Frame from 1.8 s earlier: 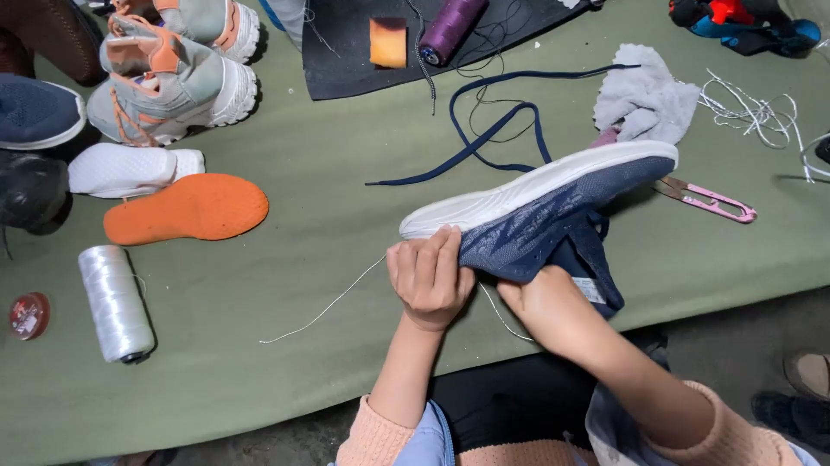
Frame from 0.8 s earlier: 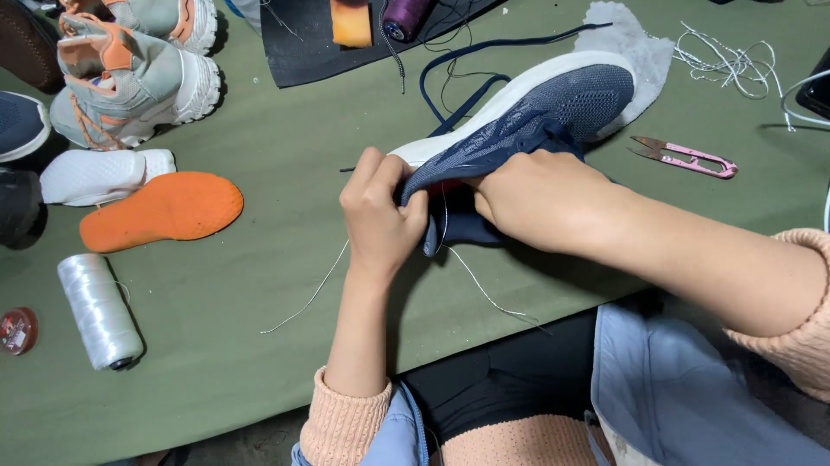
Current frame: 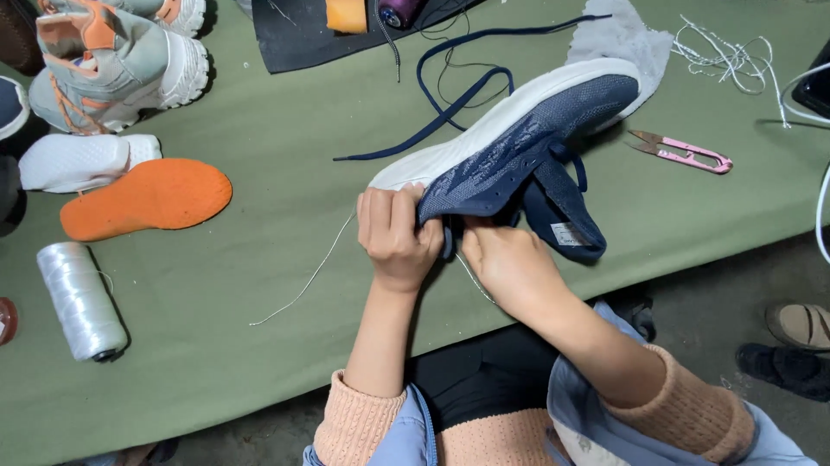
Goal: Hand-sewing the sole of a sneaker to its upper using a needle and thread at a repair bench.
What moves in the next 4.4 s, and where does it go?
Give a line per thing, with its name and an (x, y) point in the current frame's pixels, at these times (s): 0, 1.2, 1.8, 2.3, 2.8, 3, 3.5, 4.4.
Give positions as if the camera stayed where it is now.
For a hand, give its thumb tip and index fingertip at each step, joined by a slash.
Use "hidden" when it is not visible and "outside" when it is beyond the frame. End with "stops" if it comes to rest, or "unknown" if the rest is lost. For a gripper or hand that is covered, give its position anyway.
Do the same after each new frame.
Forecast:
navy knit sneaker with white sole: (506, 158) (513, 112) (513, 110) (514, 118) (512, 171) (513, 172) (514, 123) (513, 115)
left hand: (408, 198)/(420, 198) (400, 166)/(398, 161) (399, 166)/(400, 161) (402, 167)/(400, 162) (432, 213)/(438, 207) (432, 220)/(438, 206) (409, 173)/(407, 168) (408, 172)/(406, 170)
right hand: (472, 230)/(484, 252) (472, 155)/(507, 188) (471, 147)/(504, 189) (468, 150)/(501, 193) (492, 220)/(511, 255) (484, 224)/(508, 255) (481, 174)/(513, 218) (472, 144)/(498, 186)

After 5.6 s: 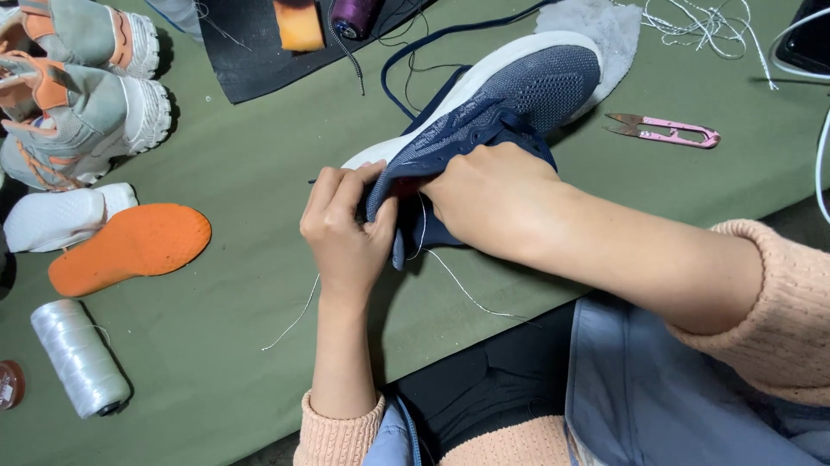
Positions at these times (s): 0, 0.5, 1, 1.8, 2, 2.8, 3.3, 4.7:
navy knit sneaker with white sole: (477, 123) (471, 130) (474, 121) (471, 120) (472, 119) (455, 102) (447, 106) (456, 115)
wooden-handled sewing awl: hidden (444, 240) (435, 284) hidden hidden hidden hidden hidden
white stitching thread: (442, 265) (442, 265) (411, 211) (413, 206) (414, 209) (406, 202) (409, 202) (425, 199)
left hand: (383, 189)/(382, 168) (385, 185)/(380, 160) (378, 183)/(379, 157) (376, 184)/(378, 159) (376, 185)/(376, 160) (369, 185)/(366, 160) (370, 187)/(363, 162) (394, 177)/(378, 157)
right hand: (432, 178)/(468, 214) (427, 216)/(446, 255) (414, 224)/(399, 238) (418, 220)/(404, 234) (420, 227)/(406, 244) (410, 215)/(400, 234) (407, 219)/(401, 230) (423, 207)/(428, 192)

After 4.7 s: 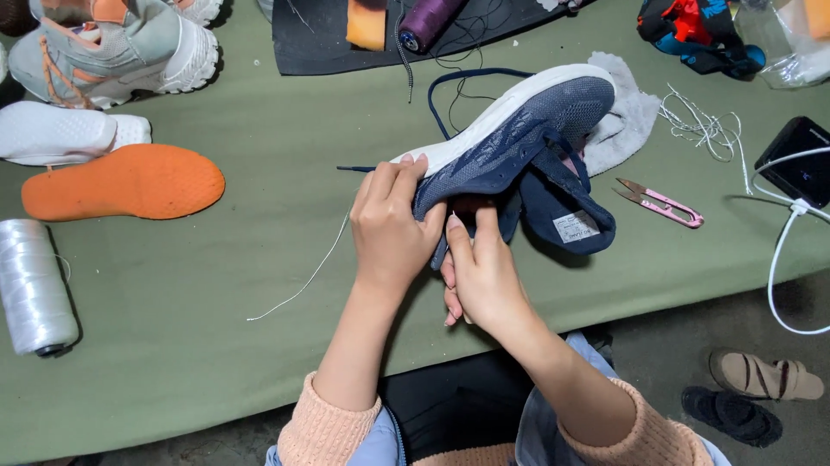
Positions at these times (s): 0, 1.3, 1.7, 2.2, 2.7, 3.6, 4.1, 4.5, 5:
navy knit sneaker with white sole: (506, 149) (505, 144) (507, 147) (505, 143) (517, 154) (521, 131) (497, 136) (506, 139) (510, 140)
wooden-handled sewing awl: hidden (474, 262) hidden hidden hidden hidden hidden hidden (488, 226)
white stitching thread: (453, 216) (438, 246) (438, 246) (438, 215) (444, 214) (456, 214) (468, 324) stops
left hand: (432, 189)/(424, 166) (415, 191)/(414, 165) (415, 194)/(413, 164) (414, 194)/(412, 162) (441, 214)/(430, 179) (459, 229)/(456, 220) (443, 193)/(439, 209) (429, 192)/(437, 215) (437, 191)/(438, 216)
right hand: (456, 222)/(457, 210) (457, 215)/(445, 209) (454, 215)/(439, 223) (452, 219)/(441, 215) (462, 237)/(455, 228) (479, 191)/(453, 186) (470, 198)/(454, 180) (471, 196)/(463, 191) (481, 197)/(474, 178)

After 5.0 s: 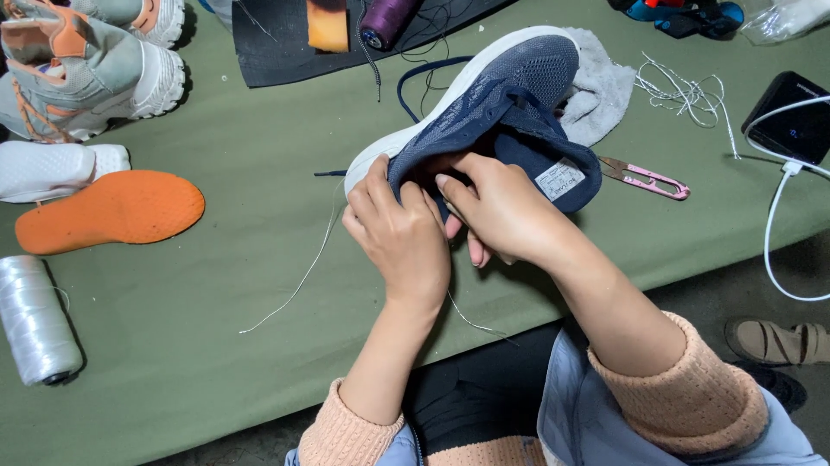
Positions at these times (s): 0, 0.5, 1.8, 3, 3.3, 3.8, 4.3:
navy knit sneaker with white sole: (473, 124) (473, 125) (473, 128) (476, 138) (477, 138) (442, 137) (384, 160)
wooden-handled sewing awl: (458, 214) (461, 216) (463, 216) (494, 231) (593, 302) (644, 228) (586, 193)
white stitching thread: (458, 309) (458, 310) (455, 309) (437, 226) (502, 225) (431, 217) (431, 217)
left hand: (406, 183)/(411, 208) (403, 186)/(411, 211) (397, 192)/(409, 213) (424, 216)/(414, 217) (403, 223)/(395, 194) (324, 176)/(316, 151) (356, 245)/(325, 226)
right hand: (445, 185)/(441, 166) (451, 190)/(442, 180) (447, 188)/(434, 175) (469, 201)/(433, 201) (595, 279)/(555, 290) (650, 227)/(639, 219) (476, 221)/(459, 213)

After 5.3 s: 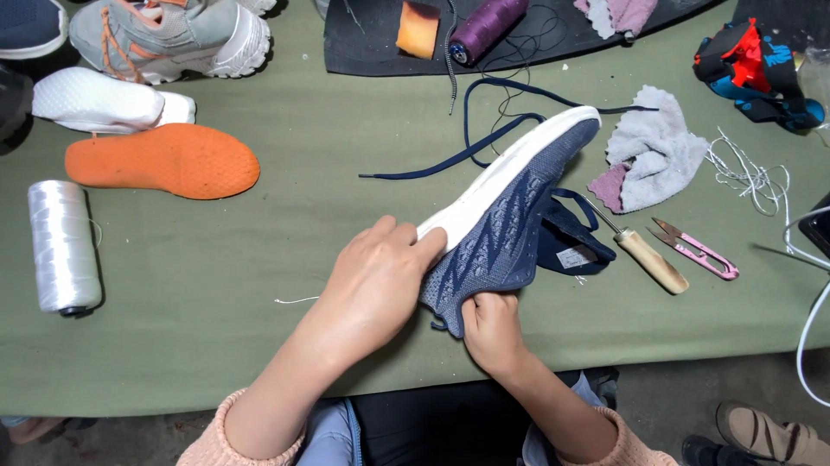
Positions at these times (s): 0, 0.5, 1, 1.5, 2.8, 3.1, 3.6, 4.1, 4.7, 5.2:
navy knit sneaker with white sole: (503, 220) (499, 226) (496, 198) (447, 157) (517, 214) (516, 216) (516, 214) (519, 214) (518, 226) (507, 231)
white stitching thread: (298, 300) (311, 296) (330, 278) (413, 243) (355, 263) (358, 260) (355, 258) (362, 253) (360, 275) (376, 302)
left hand: (432, 257)/(425, 260) (406, 244)/(408, 267) (395, 180)/(405, 198) (360, 150)/(362, 160) (427, 223)/(436, 245) (420, 228)/(431, 249) (403, 225)/(421, 251) (417, 228)/(430, 254) (419, 234)/(430, 258) (350, 321)/(331, 341)
right hand: (479, 297)/(463, 298) (465, 287)/(459, 294) (453, 277)/(450, 289) (422, 241)/(407, 249) (473, 274)/(479, 301) (472, 275)/(476, 301) (470, 278)/(469, 301) (468, 284)/(465, 304) (473, 276)/(465, 294) (495, 300)/(477, 323)

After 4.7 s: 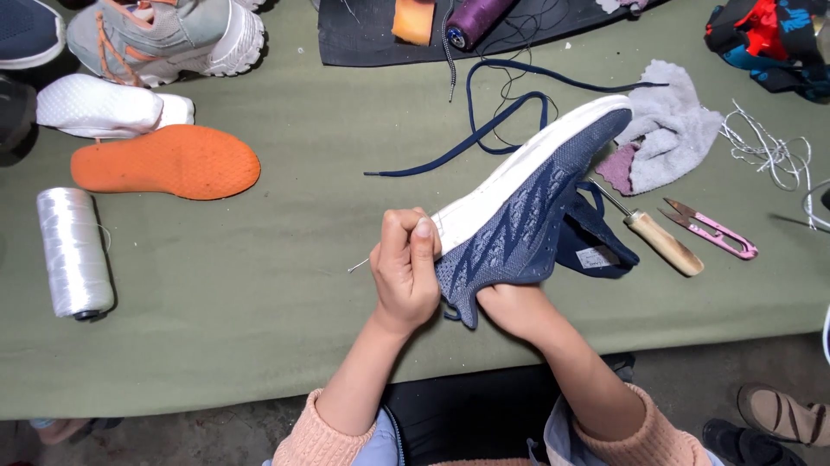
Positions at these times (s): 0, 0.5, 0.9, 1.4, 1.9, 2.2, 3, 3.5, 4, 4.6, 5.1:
navy knit sneaker with white sole: (521, 210) (510, 216) (510, 212) (507, 163) (472, 143) (501, 164) (517, 208) (505, 158) (502, 160) (502, 162) (485, 157)
wooden-handled sewing awl: (650, 232) (650, 232) (650, 232) (650, 232) (648, 226) (642, 357) (490, 295) (453, 238) (452, 227) (455, 228) (448, 211)
white stitching thread: (359, 264) (376, 291) (348, 313) (478, 299) stops
left hand: (419, 221)/(431, 246) (354, 312)/(336, 333) (335, 328)/(322, 298) (426, 241)/(419, 192) (379, 198)/(397, 171) (407, 217)/(417, 184) (439, 272)/(425, 227) (407, 205)/(408, 182) (395, 185)/(410, 173) (393, 186)/(410, 176) (373, 164)/(382, 185)
right hand: (478, 263)/(471, 282) (500, 287)/(483, 310) (521, 329)/(505, 341) (639, 333)/(615, 323) (645, 234)/(657, 217) (637, 372)/(609, 335) (486, 297)/(476, 272) (461, 243)/(449, 224) (458, 235)/(449, 211) (457, 235)/(446, 213) (453, 220)/(443, 205)

